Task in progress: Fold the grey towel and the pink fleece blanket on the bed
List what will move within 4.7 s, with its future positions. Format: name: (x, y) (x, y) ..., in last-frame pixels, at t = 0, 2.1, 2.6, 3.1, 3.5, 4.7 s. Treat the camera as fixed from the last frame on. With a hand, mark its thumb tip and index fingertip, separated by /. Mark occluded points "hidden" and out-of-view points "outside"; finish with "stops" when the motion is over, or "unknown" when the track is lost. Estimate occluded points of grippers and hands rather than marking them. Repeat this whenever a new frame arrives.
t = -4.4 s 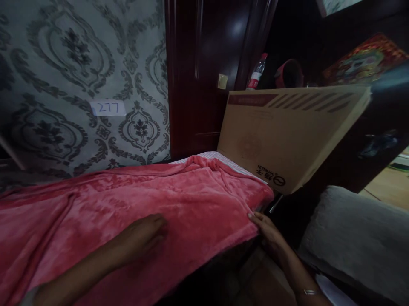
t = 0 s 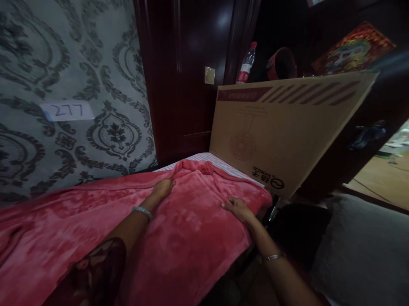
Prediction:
right hand: (220, 205)/(225, 208) (222, 199)/(229, 205) (233, 215)/(241, 216) (244, 224)/(250, 226) (247, 232)/(249, 237) (243, 232)/(246, 235)

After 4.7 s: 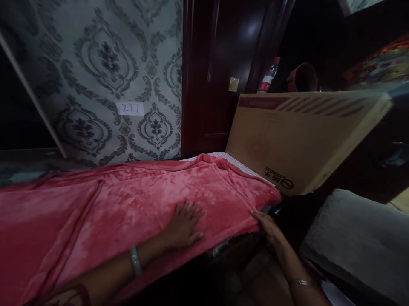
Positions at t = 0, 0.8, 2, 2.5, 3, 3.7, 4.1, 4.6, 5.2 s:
pink fleece blanket: (118, 221) (118, 221) hidden hidden (45, 273) (52, 266) (41, 264) stops
left hand: (202, 237)/(204, 213) (110, 199)/(111, 189) (111, 203)/(111, 192) (109, 200)/(112, 194) (109, 195)/(112, 204) (117, 200)/(111, 186) (112, 211)/(108, 191) (111, 202)/(111, 184) (106, 238)/(98, 211)
right hand: (249, 210)/(252, 214) (175, 185)/(176, 175) unknown

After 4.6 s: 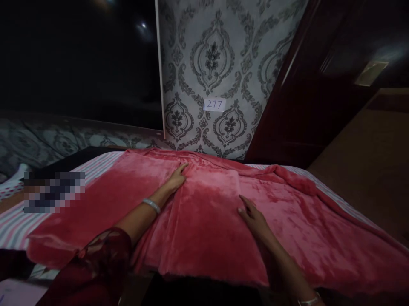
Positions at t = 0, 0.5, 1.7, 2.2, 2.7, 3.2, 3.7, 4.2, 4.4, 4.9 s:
left hand: (188, 179)/(188, 164) (186, 208)/(180, 182) (188, 171)/(190, 158) (187, 183)/(181, 165) (174, 211)/(177, 187) (166, 213)/(171, 190) (202, 213)/(201, 190) (203, 214)/(203, 194) (223, 244)/(231, 217) (230, 279)/(249, 251)
right hand: (239, 206)/(238, 195) (240, 208)/(240, 197) (230, 184)/(232, 175) (234, 191)/(237, 182) (236, 215)/(241, 197) (242, 222)/(246, 201) (212, 185)/(215, 175) (215, 185)/(217, 175) (216, 180)/(215, 172) unknown

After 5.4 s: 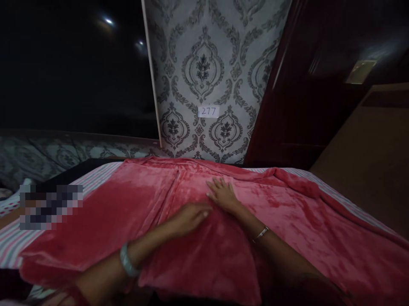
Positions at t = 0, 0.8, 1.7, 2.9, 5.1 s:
left hand: (208, 212)/(216, 211) (199, 188)/(195, 178) (199, 229)/(201, 207) (35, 274)/(39, 271) (22, 253)/(7, 287)
right hand: (207, 193)/(207, 182) (212, 193)/(215, 183) (214, 235)/(213, 214) (181, 191)/(181, 181) (129, 169)/(131, 170)

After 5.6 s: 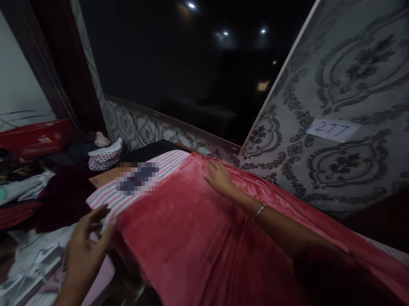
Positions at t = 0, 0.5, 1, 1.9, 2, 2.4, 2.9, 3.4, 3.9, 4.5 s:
pink fleece blanket: (211, 234) (211, 234) (213, 234) (198, 230) (207, 232) (269, 262) (293, 297) (281, 289) outside outside
left hand: (118, 216)/(109, 208) (137, 210)/(131, 201) (136, 218)/(129, 219) (148, 239)/(151, 217) (154, 241)/(156, 217) outside outside outside unknown
right hand: (203, 175)/(203, 163) (218, 186)/(219, 176) (223, 193)/(221, 181) (194, 172)/(188, 175) (201, 167)/(195, 167) (291, 181)/(283, 174) unknown

